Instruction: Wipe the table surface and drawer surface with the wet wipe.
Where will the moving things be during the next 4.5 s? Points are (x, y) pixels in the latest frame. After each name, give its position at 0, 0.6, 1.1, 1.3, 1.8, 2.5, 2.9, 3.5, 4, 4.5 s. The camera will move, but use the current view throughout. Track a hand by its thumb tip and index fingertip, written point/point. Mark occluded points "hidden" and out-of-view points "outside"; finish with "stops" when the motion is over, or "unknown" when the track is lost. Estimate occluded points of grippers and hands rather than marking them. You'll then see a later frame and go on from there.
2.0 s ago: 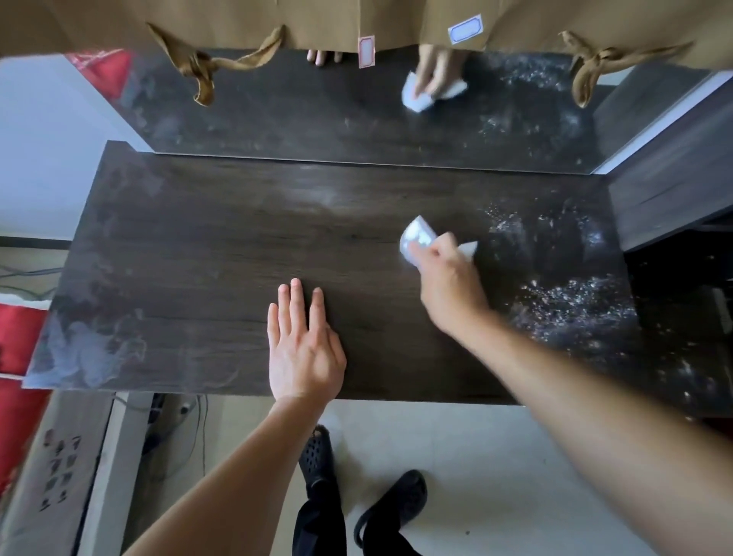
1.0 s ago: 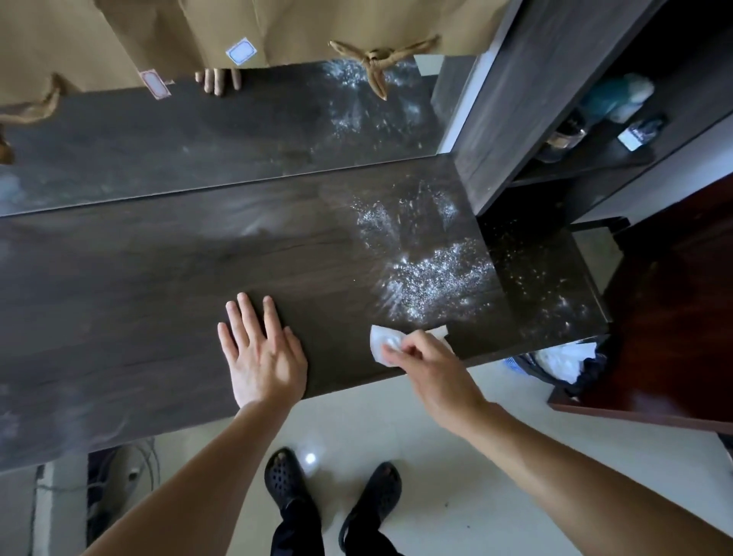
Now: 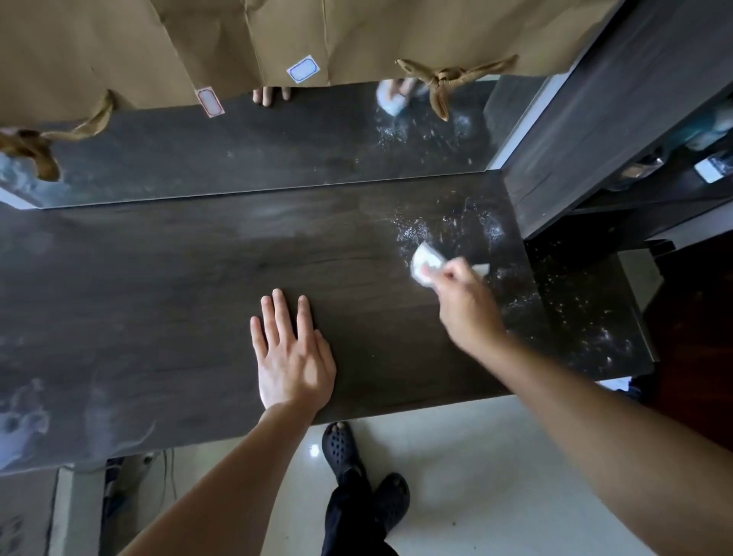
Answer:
white wet wipe: (428, 264) (399, 224) (364, 210) (426, 186) (400, 188) (353, 344) (413, 231) (463, 366) (510, 333) (505, 296)
left hand: (313, 334)/(296, 303) (312, 291)/(297, 260) (313, 287)/(298, 257) (312, 286)/(298, 256) (314, 287)/(300, 256) (300, 289)/(298, 259) (299, 348)/(293, 312) (334, 345)/(315, 316) (374, 336)/(356, 304) (374, 334)/(355, 303)
right hand: (443, 288)/(426, 271) (408, 260)/(394, 236) (381, 245)/(362, 223) (430, 199)/(429, 185) (410, 198)/(397, 190) (372, 353)/(349, 344) (428, 264)/(411, 239) (474, 383)/(460, 367) (527, 351)/(503, 334) (526, 316)/(505, 296)

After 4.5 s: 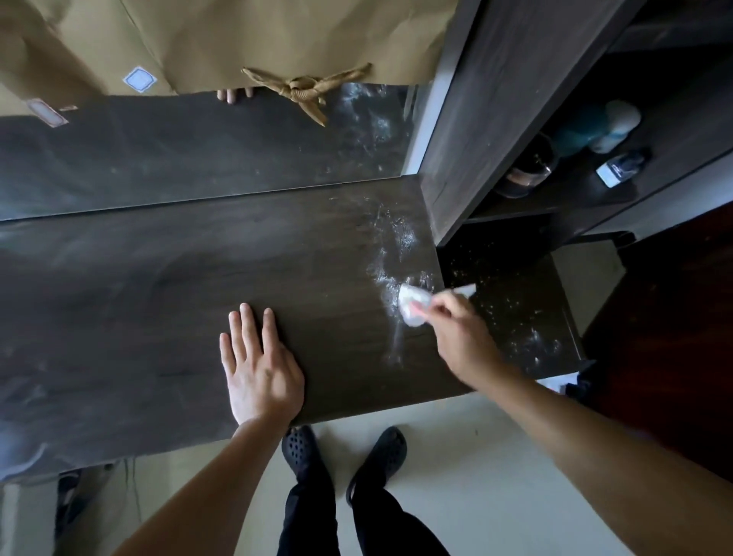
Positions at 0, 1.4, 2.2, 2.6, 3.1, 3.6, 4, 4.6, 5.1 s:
white wet wipe: (416, 304) (402, 300) (393, 265) (338, 250) (278, 213) (301, 201) (395, 244) (367, 323) (443, 351)
left hand: (276, 348)/(260, 316) (279, 346)/(263, 314) (277, 345)/(264, 313) (278, 346)/(264, 313) (278, 347)/(265, 312) (280, 347)/(266, 313) (279, 346)/(266, 313) (277, 345)/(265, 313) (203, 383)/(198, 349)
right hand: (437, 323)/(415, 304) (413, 310)/(407, 302) (414, 298)/(384, 258) (363, 284)/(330, 251) (307, 234)/(273, 222) (313, 220)/(295, 204) (415, 276)/(388, 255) (399, 365)/(359, 335) (452, 412)/(431, 362)

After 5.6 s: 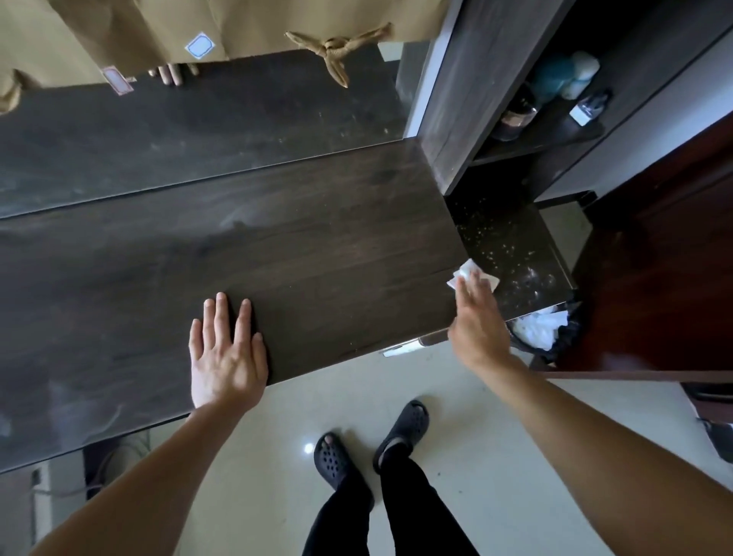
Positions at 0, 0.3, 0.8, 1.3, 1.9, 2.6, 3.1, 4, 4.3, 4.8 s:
white wet wipe: (472, 277) (337, 335) (322, 321) (326, 272) (354, 167) (272, 239) (241, 206) (465, 277) (445, 236) (563, 258)
left hand: (255, 334)/(240, 306) (253, 335)/(240, 306) (252, 334)/(241, 306) (250, 333)/(241, 306) (252, 333)/(239, 304) (247, 334)/(233, 308) (239, 336)/(225, 314) (285, 374)/(285, 341) (336, 362)/(338, 325) (452, 259)/(427, 241)
right hand: (468, 313)/(464, 273) (363, 368)/(334, 353) (335, 332)/(317, 330) (336, 303)/(318, 280) (343, 192)/(344, 171) (287, 268)/(266, 251) (257, 228)/(232, 213) (477, 309)/(459, 271) (458, 282)/(440, 247) (579, 282)/(556, 261)

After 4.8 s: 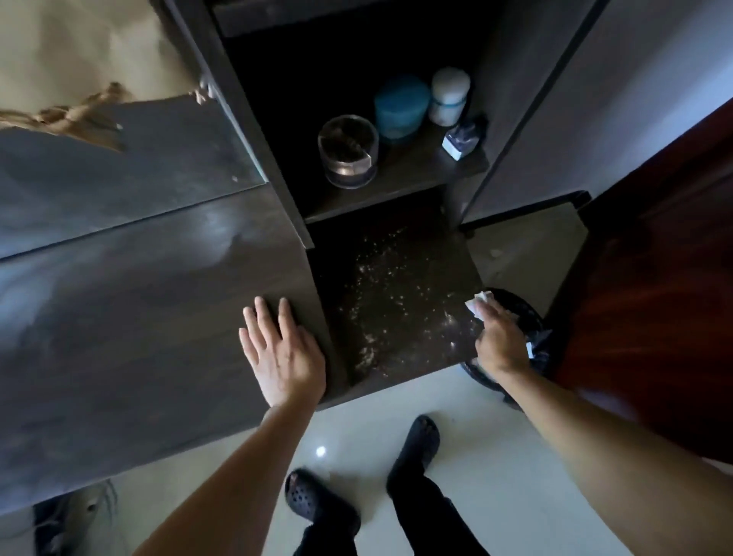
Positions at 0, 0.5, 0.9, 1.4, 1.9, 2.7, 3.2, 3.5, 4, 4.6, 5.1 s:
white wet wipe: (481, 304) (479, 295) (469, 283) (460, 273) (443, 244) (409, 254) (399, 246) (373, 268) (364, 305) (407, 328) (436, 334)
left hand: (299, 331)/(282, 304) (300, 329)/(277, 303) (298, 330)/(276, 303) (306, 323)/(277, 302) (326, 315)/(276, 295) stops
right hand: (496, 334)/(475, 306) (485, 330)/(466, 302) (477, 313)/(456, 286) (465, 300)/(448, 273) (438, 263)/(433, 242) (416, 273)/(396, 263) (413, 259)/(390, 254) (389, 286)/(363, 272) (380, 322)/(350, 313) (429, 338)/(398, 331) (455, 343)/(425, 334)

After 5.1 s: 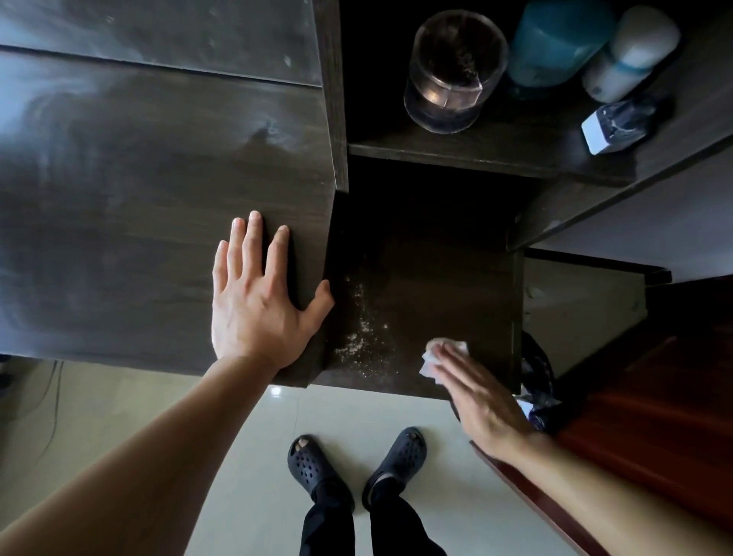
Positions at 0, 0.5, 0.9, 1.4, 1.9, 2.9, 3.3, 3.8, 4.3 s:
white wet wipe: (443, 358) (419, 254) (358, 300) (363, 327) (373, 352) (348, 406) (339, 358) (341, 334) (386, 278)
left hand: (325, 277)/(276, 227) (310, 267)/(276, 227) (264, 300)/(251, 258) stops
right hand: (461, 378)/(432, 352) (417, 282)/(406, 250) (378, 321)/(341, 299) (375, 335)/(350, 336) (389, 362)/(365, 355) (350, 417)/(340, 415) (338, 376)/(329, 367) (346, 347)/(338, 332) (386, 307)/(374, 282)

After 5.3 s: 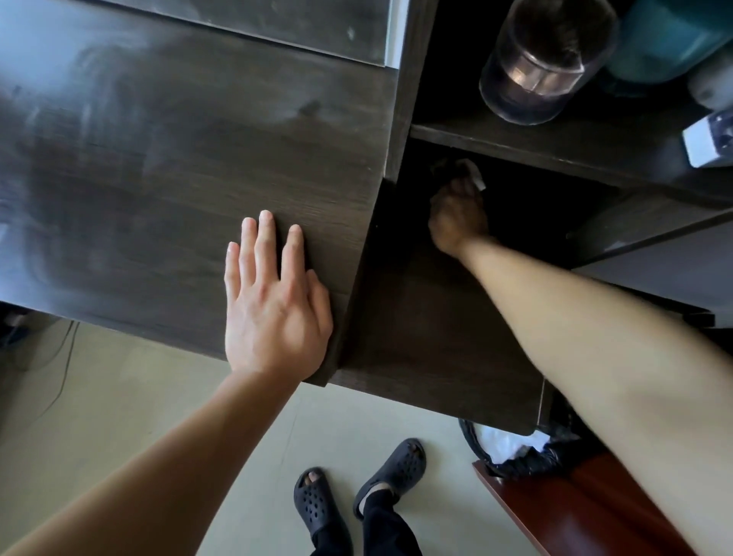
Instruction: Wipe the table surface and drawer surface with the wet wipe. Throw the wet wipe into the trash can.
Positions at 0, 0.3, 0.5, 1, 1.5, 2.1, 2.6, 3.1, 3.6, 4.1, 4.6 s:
white wet wipe: (460, 174) (541, 196) (463, 183) (509, 219) (529, 275) (519, 306) (533, 345) (413, 385) (473, 426) (543, 519) (522, 443)
left hand: (305, 270)/(285, 229) (307, 270)/(286, 229) (306, 272)/(286, 228) (305, 272)/(288, 227) (308, 272)/(289, 227) (306, 275)/(288, 227) (306, 274)/(289, 228) (308, 275)/(295, 229) (311, 276)/(302, 232) (506, 432)/(511, 404) (509, 376)/(514, 345)
right hand: (435, 211)/(440, 194) (509, 217)/(524, 187) (434, 213)/(445, 186) (469, 243)/(491, 206) (495, 291)/(512, 264) (489, 337)/(496, 302) (528, 385)/(515, 350) (418, 421)/(398, 388) (465, 465)/(456, 430) (537, 499)/(539, 517) (510, 447)/(506, 444)

